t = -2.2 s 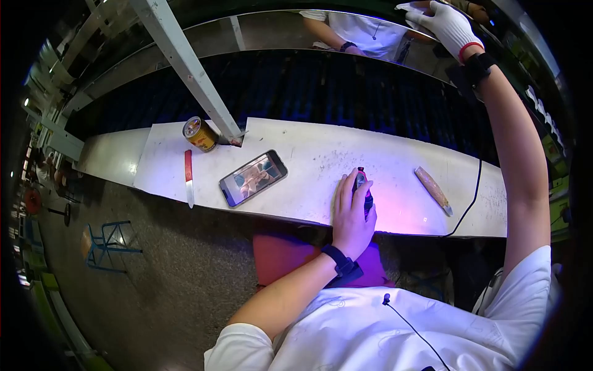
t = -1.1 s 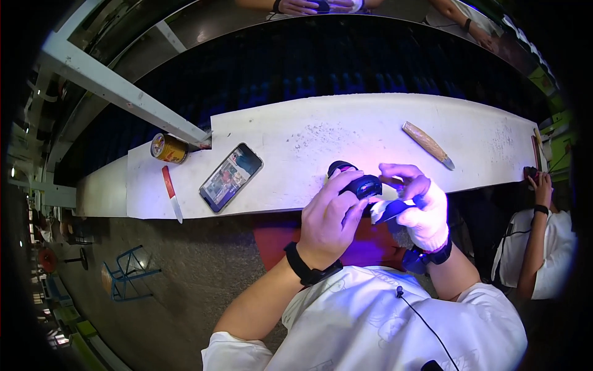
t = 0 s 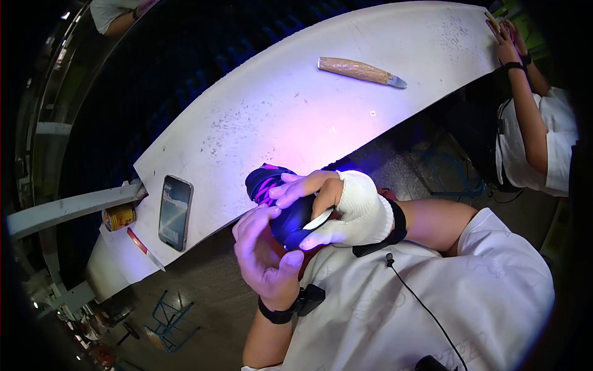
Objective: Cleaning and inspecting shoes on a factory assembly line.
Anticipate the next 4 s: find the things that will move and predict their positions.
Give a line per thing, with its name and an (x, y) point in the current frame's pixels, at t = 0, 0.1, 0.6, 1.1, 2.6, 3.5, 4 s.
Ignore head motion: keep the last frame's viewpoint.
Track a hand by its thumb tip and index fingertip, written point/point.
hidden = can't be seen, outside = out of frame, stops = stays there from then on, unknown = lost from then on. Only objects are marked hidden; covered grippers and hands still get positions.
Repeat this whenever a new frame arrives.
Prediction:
black shoe upper with pink laces: (283, 206) (281, 203) (267, 214) (256, 228) (312, 163) (251, 174) (269, 142)
white and black shoe sole: (317, 221) (312, 224) (283, 244) (270, 248) (332, 188) (272, 143) hidden
left hand: (301, 249)/(270, 221) (298, 249)/(279, 220) (297, 261)/(253, 241) (278, 250)/(224, 218) (336, 188)/(303, 185) (286, 182)/(248, 170) (303, 151)/(252, 148)
right hand: (305, 249)/(319, 221) (302, 246)/(316, 221) (300, 237)/(298, 214) (284, 236)/(284, 212) (339, 203)/(337, 174) (237, 102)/(245, 124) (236, 110)/(246, 123)

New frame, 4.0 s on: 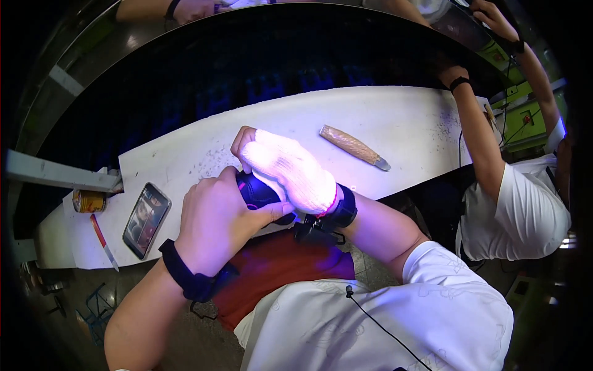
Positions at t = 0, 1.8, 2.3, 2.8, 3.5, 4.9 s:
black shoe upper with pink laces: hidden hidden hidden hidden (255, 190) (248, 230)
white and black shoe sole: hidden hidden hidden outside outside (275, 235)
left hand: (286, 208)/(240, 189) (208, 254)/(190, 237) (203, 273)/(191, 258) (192, 268)/(183, 255) (269, 211)/(247, 177) (255, 259)/(249, 254)

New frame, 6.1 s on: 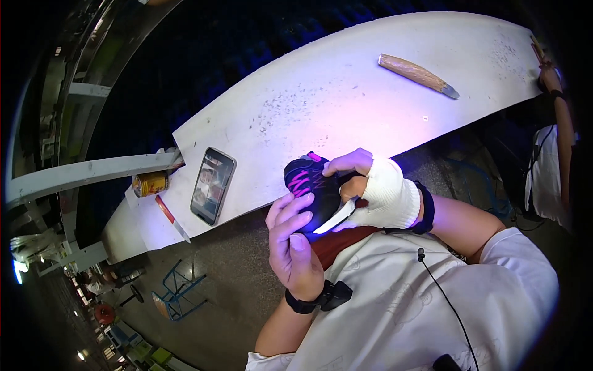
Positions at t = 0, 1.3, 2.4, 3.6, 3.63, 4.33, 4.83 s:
black shoe upper with pink laces: (312, 190) (315, 182) (350, 166) (290, 153) (292, 152) (378, 138) (338, 182)
white and black shoe sole: (335, 218) (348, 201) (374, 203) (322, 134) (323, 134) (354, 129) (367, 185)
left hand: (299, 238)/(304, 212) (320, 227)/(296, 182) (368, 196)/(344, 189) (329, 163)/(295, 147) (328, 160)/(295, 142) (387, 173)/(351, 153) (362, 221)/(350, 183)
right hand: (336, 226)/(347, 199) (330, 212)/(339, 177) (367, 223)/(371, 190) (268, 115)/(277, 125) (262, 119)/(270, 126) (389, 92)/(325, 110) (355, 206)/(342, 146)

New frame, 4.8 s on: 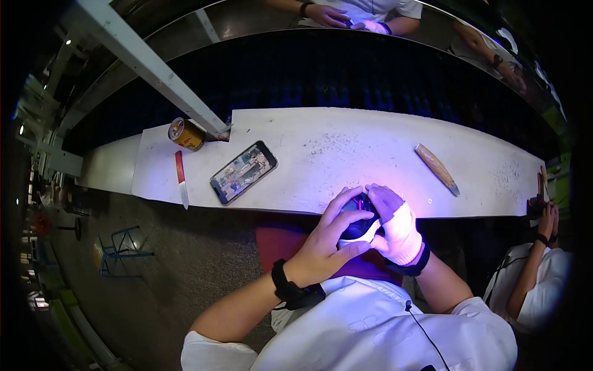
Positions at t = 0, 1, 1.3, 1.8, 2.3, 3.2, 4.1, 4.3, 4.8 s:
black shoe upper with pink laces: hidden hidden hidden hidden (338, 178) (352, 186) (356, 207) (350, 208) (334, 205)
white and black shoe sole: hidden (512, 41) (512, 41) (512, 41) (497, 80) (400, 204) (370, 229) (367, 230) (343, 226)
left hand: (367, 248)/(369, 218) (321, 180)/(308, 158) (314, 184)/(303, 160) (340, 191)/(327, 171) (346, 192)/(351, 171) (360, 204)/(354, 184) (357, 241)/(334, 232) (350, 242)/(324, 228) (320, 223)/(325, 212)

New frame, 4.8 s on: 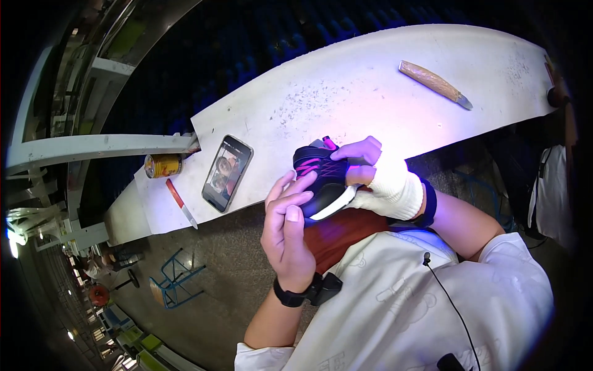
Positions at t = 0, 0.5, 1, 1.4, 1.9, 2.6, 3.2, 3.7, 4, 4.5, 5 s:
black shoe upper with pink laces: (322, 178) (303, 192) (301, 193) (361, 161) (347, 170) (376, 148) (324, 163) (317, 134) (360, 129) (341, 177) (346, 116)
white and black shoe sole: (335, 204) (315, 212) (323, 207) (371, 188) (363, 208) (380, 164) (350, 155) (357, 121) (360, 101) (356, 201) (377, 204)
left hand: (305, 212)/(311, 194) (316, 231)/(290, 202) (316, 215)/(282, 175) (366, 200)/(350, 162) (370, 201)/(351, 200) (372, 187)/(353, 165) (356, 183)/(316, 144) (349, 144)/(315, 120) (376, 161)/(325, 127) (358, 237)/(340, 165) (303, 204)/(257, 149)
right hand: (347, 202)/(349, 184) (325, 211)/(331, 177) (324, 210)/(332, 195) (371, 219)/(368, 169) (371, 238)/(358, 188) (412, 161)/(405, 138) (326, 132)/(331, 132) (295, 102)/(300, 111) (352, 94)/(327, 91) (354, 216)/(343, 135) (401, 82)/(380, 24)

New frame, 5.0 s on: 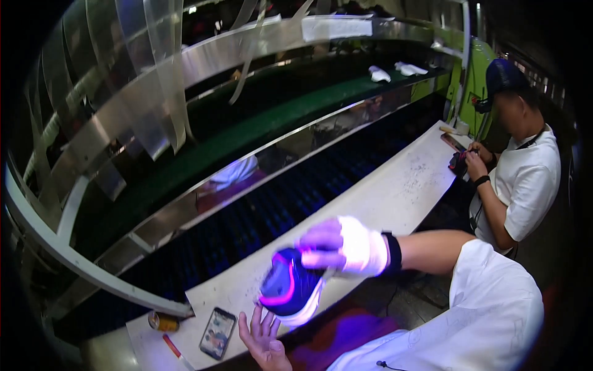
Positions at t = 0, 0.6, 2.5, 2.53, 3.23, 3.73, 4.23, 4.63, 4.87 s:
black shoe upper with pink laces: hidden hidden (296, 292) (295, 294) (298, 299) (303, 306) (306, 315) (309, 308) (299, 301)
white and black shoe sole: (379, 73) hidden hidden hidden (315, 282) (319, 314) (326, 332) (335, 316) (340, 324)
left hand: (280, 331)/(246, 307) (287, 308)/(266, 296) (315, 307)/(279, 293) (320, 307)/(282, 294) (307, 308)/(292, 294) (307, 327)/(304, 325) (329, 340)/(303, 338) (317, 323)/(309, 319) (311, 313)/(296, 314)
right hand: (313, 258)/(296, 240) (283, 8)/(285, 3) (369, 69)/(372, 64) (364, 69)/(367, 63) (349, 258)/(341, 255) (320, 321)/(323, 309) (329, 340)/(336, 323) (333, 333)/(337, 317) (342, 337)/(346, 322)

